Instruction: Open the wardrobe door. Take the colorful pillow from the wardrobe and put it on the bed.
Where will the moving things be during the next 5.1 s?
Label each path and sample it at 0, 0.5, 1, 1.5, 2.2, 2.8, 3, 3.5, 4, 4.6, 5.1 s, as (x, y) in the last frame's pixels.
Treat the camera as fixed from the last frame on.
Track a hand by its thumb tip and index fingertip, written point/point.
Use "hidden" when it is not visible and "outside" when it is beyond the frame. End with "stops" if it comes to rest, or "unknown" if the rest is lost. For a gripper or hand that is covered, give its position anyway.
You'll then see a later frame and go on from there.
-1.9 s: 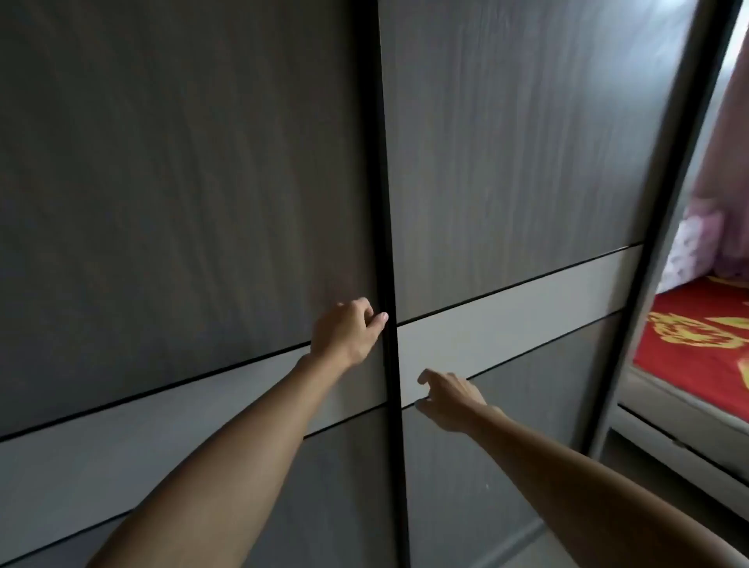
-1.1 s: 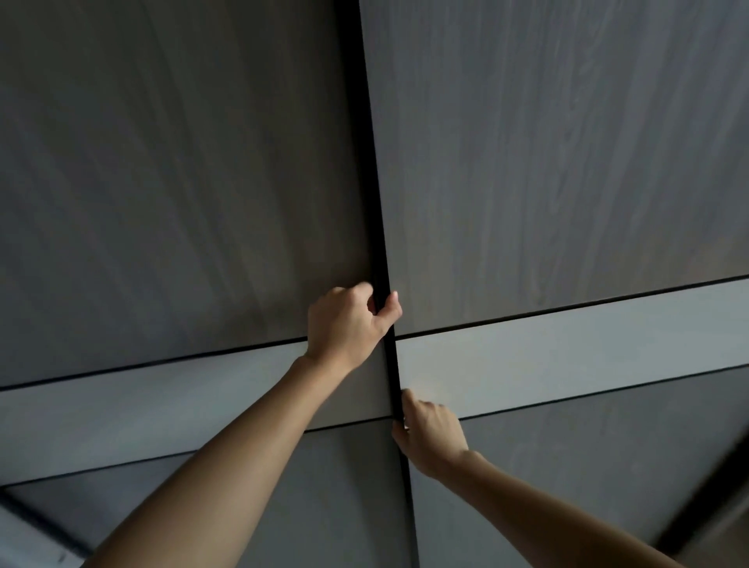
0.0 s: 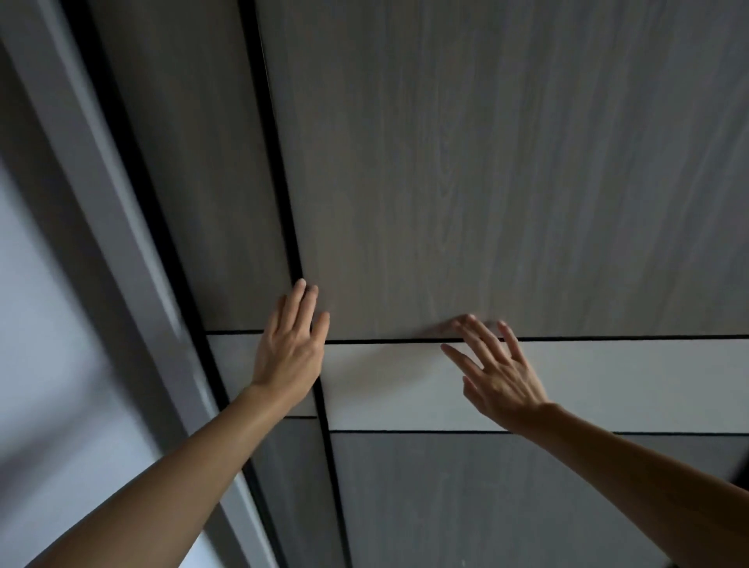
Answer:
gray sliding wardrobe door with white stripe: (521, 269) (429, 263) (436, 286) (520, 343) (520, 343) hidden hidden hidden hidden hidden hidden
colorful patterned pillow: hidden hidden (697, 458) (697, 458) (697, 458) (697, 458) (697, 458) (668, 420) (695, 450) outside outside
left hand: (304, 342)/(314, 321) (221, 363)/(216, 314) (255, 396)/(247, 376) (646, 530)/(623, 523) outside (649, 447)/(634, 437) (627, 435)/(607, 413) (617, 435)/(597, 409) (636, 470)/(624, 452) outside outside
right hand: (474, 381)/(450, 344) (396, 378)/(368, 334) (408, 404)/(386, 370) outside outside (739, 447)/(730, 434) (701, 433)/(686, 409) (678, 441)/(666, 407) (728, 481)/(717, 460) outside outside

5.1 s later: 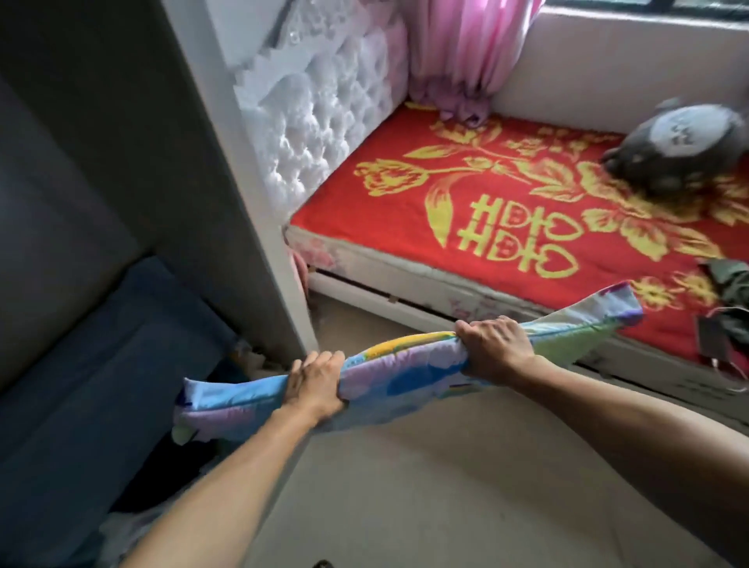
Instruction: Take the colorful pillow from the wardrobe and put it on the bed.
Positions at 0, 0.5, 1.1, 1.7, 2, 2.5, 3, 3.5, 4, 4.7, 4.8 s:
colorful patterned pillow: (404, 375) (486, 257) (466, 155) (409, 124) (389, 134) (379, 124) (393, 78) (383, 128) (392, 111) (413, 137) (414, 137)
left hand: (343, 391)/(339, 371) (446, 256)/(442, 242) (425, 148)/(429, 142) (382, 119)/(382, 112) (378, 125)/(374, 121) (370, 113)/(365, 110) (386, 70)/(379, 63) (375, 100)/(364, 99) (383, 76)/(380, 71) (390, 136)/(386, 129) (390, 136)/(386, 129)
right hand: (463, 364)/(465, 341) (542, 240)/(550, 221) (508, 163)/(516, 144) (440, 113)/(443, 102) (427, 110)/(427, 101) (420, 94)/(418, 92) (427, 45)/(426, 41) (412, 147)/(415, 160) (415, 136)/(412, 145) (431, 139)/(442, 135) (431, 140)/(441, 135)

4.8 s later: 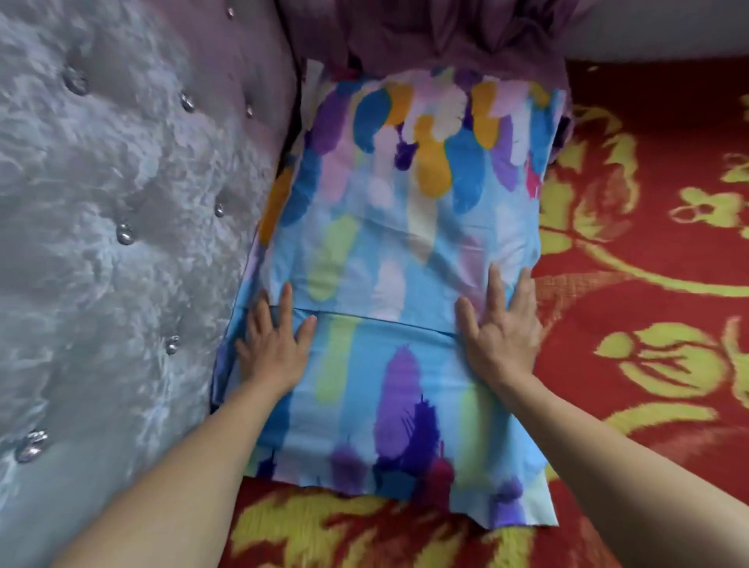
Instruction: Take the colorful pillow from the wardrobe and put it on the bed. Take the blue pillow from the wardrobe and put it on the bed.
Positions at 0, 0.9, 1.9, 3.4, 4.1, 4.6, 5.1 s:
colorful patterned pillow: (396, 302) (393, 284) stops
left hand: (309, 319)/(283, 286) outside unknown
right hand: (464, 304)/(495, 269) outside unknown

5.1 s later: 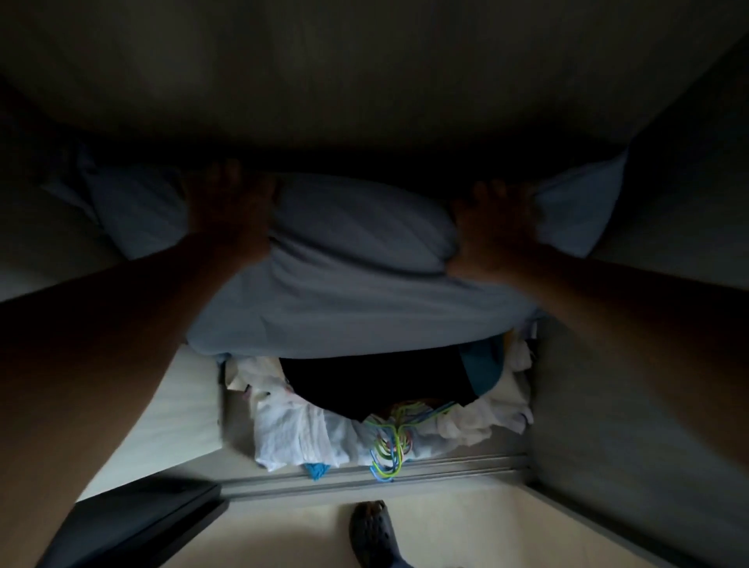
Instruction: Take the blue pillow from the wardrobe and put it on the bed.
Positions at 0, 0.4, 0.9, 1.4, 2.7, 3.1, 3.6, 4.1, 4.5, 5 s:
plain blue pillow: (363, 258) (373, 352) outside outside hidden outside outside outside outside outside
left hand: (266, 238)/(265, 180) (264, 399)/(269, 355) outside unknown
right hand: (447, 270)/(453, 208) (493, 414)/(501, 370) outside unknown

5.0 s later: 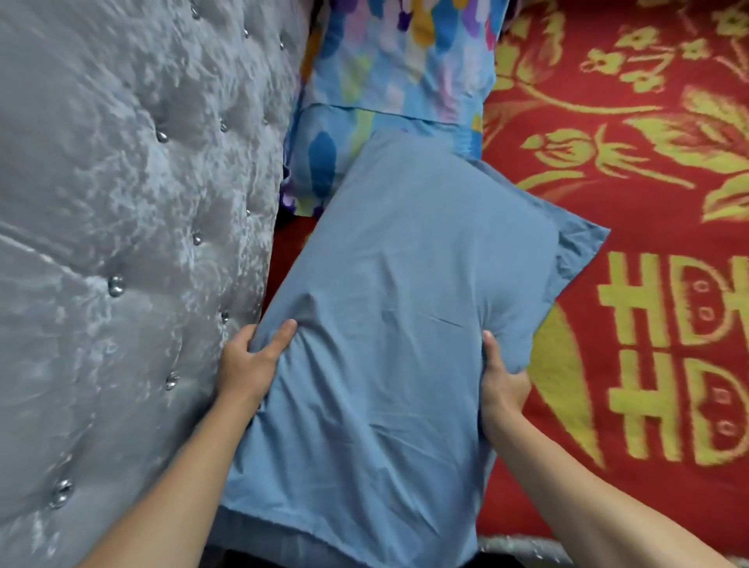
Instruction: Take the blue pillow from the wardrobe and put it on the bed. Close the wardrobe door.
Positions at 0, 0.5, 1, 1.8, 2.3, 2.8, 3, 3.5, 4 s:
plain blue pillow: (392, 345) (369, 348) (380, 332) (373, 364) (410, 409) stops
left hand: (292, 323)/(281, 338) (268, 358)/(272, 373) (322, 314)/(297, 289) (304, 534)/(267, 519) outside outside outside unknown
right hand: (486, 334)/(506, 353) (435, 327)/(465, 337) (370, 247)/(376, 211) (393, 558)/(364, 518) outside outside outside unknown

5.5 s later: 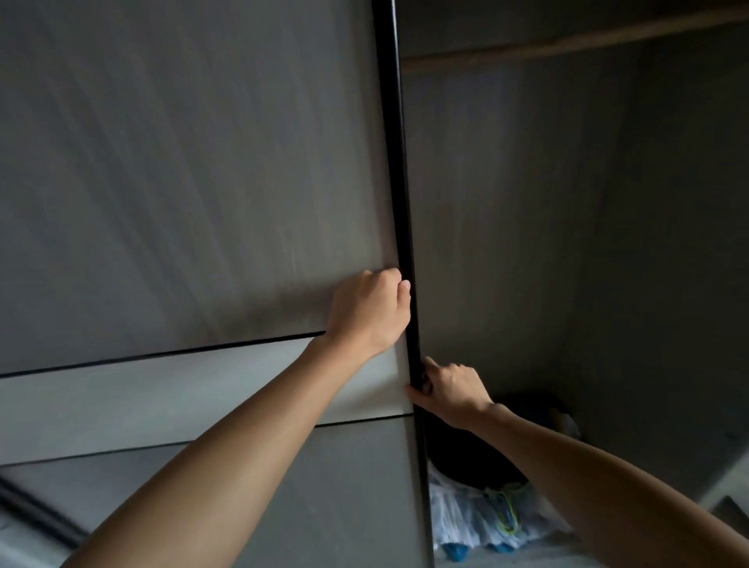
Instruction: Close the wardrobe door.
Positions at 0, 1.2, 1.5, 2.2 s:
gray sliding wardrobe door with white stripe: (211, 269) (604, 188) (642, 172) (664, 161)
left hand: (404, 277)/(391, 300) (703, 285)/(743, 242) outside outside
right hand: (406, 388)/(425, 376) outside outside outside

